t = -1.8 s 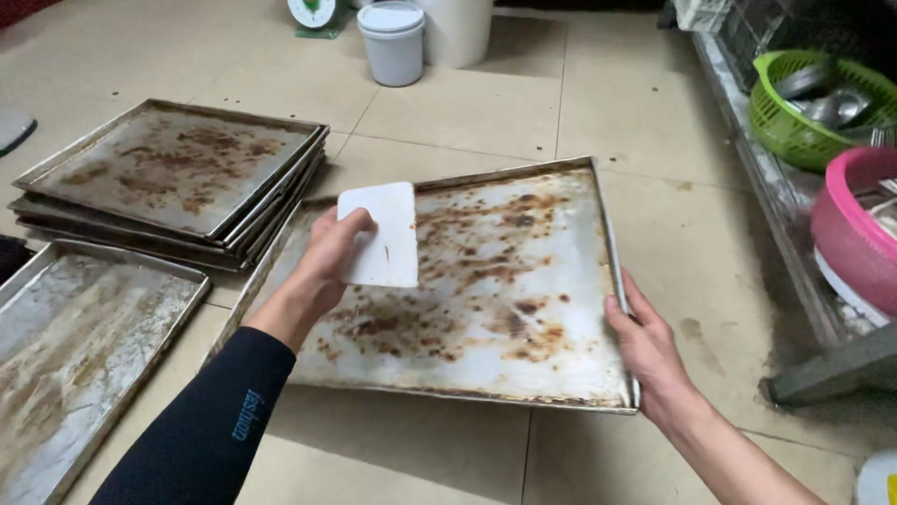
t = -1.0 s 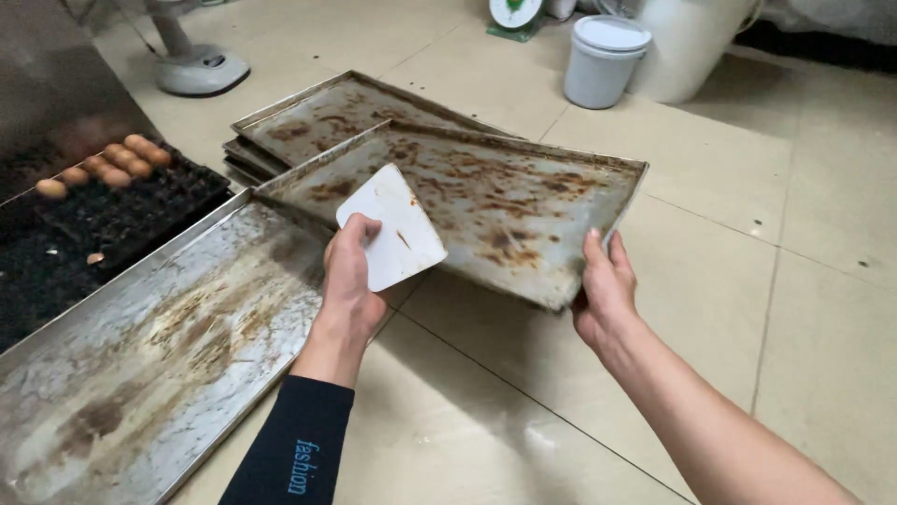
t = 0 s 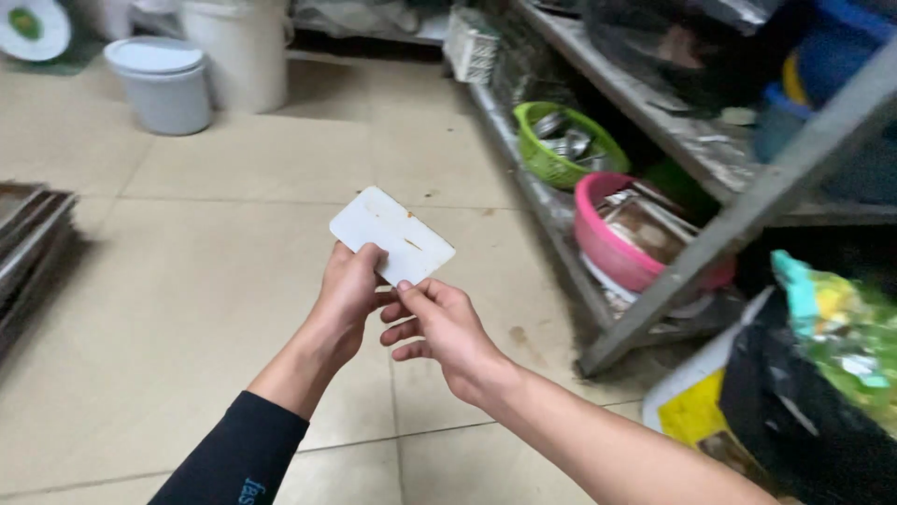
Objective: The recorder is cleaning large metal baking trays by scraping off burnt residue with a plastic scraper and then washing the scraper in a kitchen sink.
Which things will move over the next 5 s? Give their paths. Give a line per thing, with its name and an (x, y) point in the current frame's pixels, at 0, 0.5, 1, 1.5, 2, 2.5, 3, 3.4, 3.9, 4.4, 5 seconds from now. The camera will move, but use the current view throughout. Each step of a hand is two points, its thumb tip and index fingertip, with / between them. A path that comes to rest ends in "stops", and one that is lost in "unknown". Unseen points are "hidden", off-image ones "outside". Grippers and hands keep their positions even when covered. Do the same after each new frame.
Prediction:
white plastic scraper: (392, 238) (714, 123) outside hidden hidden hidden hidden hidden hidden hidden hidden
left hand: (374, 253)/(383, 228) (519, 214)/(490, 199) outside unknown
right hand: (404, 284)/(390, 301) (690, 148)/(676, 157) outside unknown

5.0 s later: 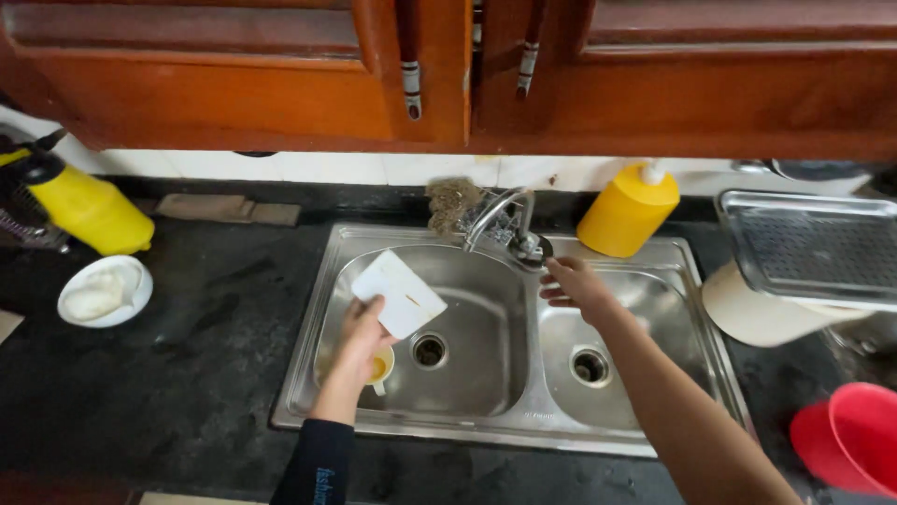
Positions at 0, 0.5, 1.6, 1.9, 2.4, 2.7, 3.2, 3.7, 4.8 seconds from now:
white plastic scraper: (399, 295) (458, 296) (480, 284) (480, 280) (467, 279) (460, 279) (487, 277) (437, 296) (494, 304)
brown scouring pad: (451, 205) (451, 205) hidden hidden hidden (356, 243) (475, 297) hidden (485, 294)
left hand: (379, 298)/(380, 291) (444, 299)/(445, 295) (434, 249)/(416, 233) (444, 206)/(436, 196) (365, 164)/(377, 165) (327, 205)/(349, 200) (487, 294)/(480, 278) (504, 275)/(497, 266) (493, 283)/(488, 271)
right hand: (550, 261)/(547, 265) (536, 251)/(530, 257) (493, 285)/(508, 270) (486, 269)/(493, 237) (471, 253)/(474, 257) (468, 266)/(480, 254) (479, 299)/(474, 290) (479, 319)/(478, 292) (507, 297)/(500, 293)

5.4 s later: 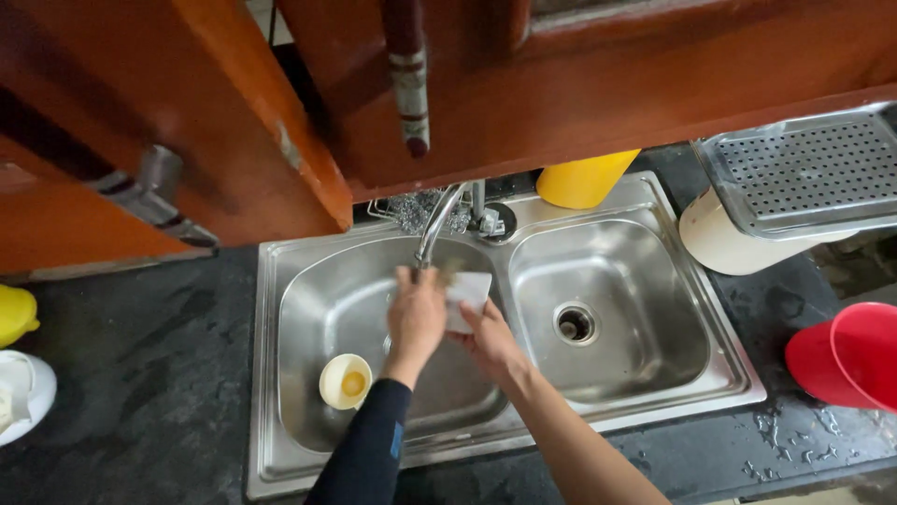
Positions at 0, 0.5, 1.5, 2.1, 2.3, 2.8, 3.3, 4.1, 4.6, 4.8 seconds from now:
white plastic scraper: (464, 300) (466, 298) (428, 265) (441, 309) (438, 301) (443, 327) (434, 289) (443, 311) (448, 325) (455, 301)
brown scouring pad: (443, 276) (451, 288) (395, 298) (366, 290) (421, 289) (431, 289) (432, 308) (423, 297) (416, 274) (413, 265)
left hand: (440, 287)/(435, 277) (451, 306)/(444, 290) (396, 300)/(385, 289) (372, 285)/(369, 284) (433, 295)/(420, 282) (435, 297)/(434, 282) (458, 297)/(437, 293) (452, 303)/(449, 298) (450, 272)/(446, 272) (416, 263)/(412, 256)
right hand: (464, 305)/(458, 291) (472, 297)/(457, 289) (435, 278)/(398, 277) (457, 321)/(450, 326) (440, 326)/(437, 322) (446, 334)/(435, 335) (446, 331)/(442, 296) (442, 334)/(433, 304) (451, 327)/(443, 300) (469, 308)/(465, 284)

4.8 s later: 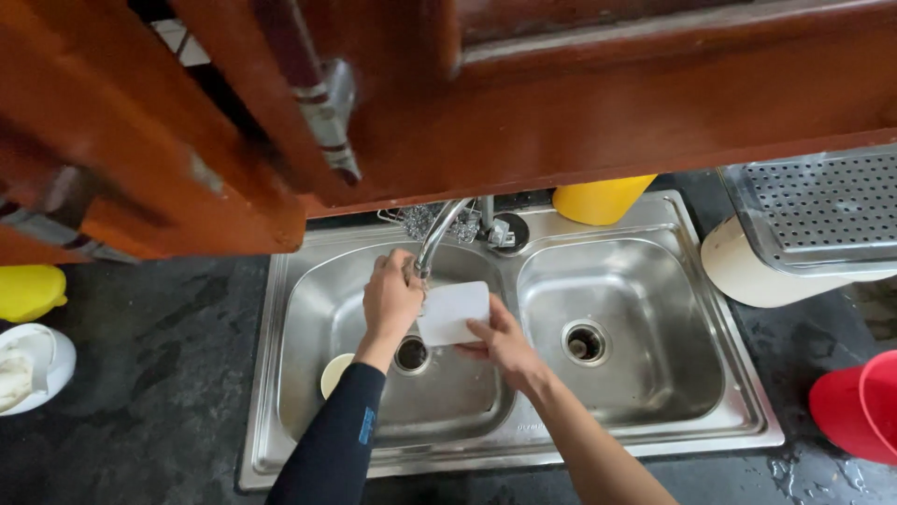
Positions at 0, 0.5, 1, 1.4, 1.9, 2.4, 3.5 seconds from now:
white plastic scraper: (454, 313) (458, 350) (485, 298) (480, 307) (472, 316) (475, 322) (457, 305)
brown scouring pad: (412, 274) (458, 294) (456, 290) (455, 287) (429, 294) (432, 305) (435, 294)
left hand: (415, 272)/(412, 264) (476, 304)/(474, 300) (478, 292)/(473, 282) (472, 293)/(469, 281) (442, 293)/(431, 283) (441, 293)/(441, 289) (436, 303)/(436, 281)
right hand: (467, 321)/(467, 296) (462, 323)/(457, 304) (470, 319)/(465, 294) (471, 312)/(459, 298) (485, 309)/(481, 298) (487, 316)/(483, 306) (471, 299)/(445, 303)

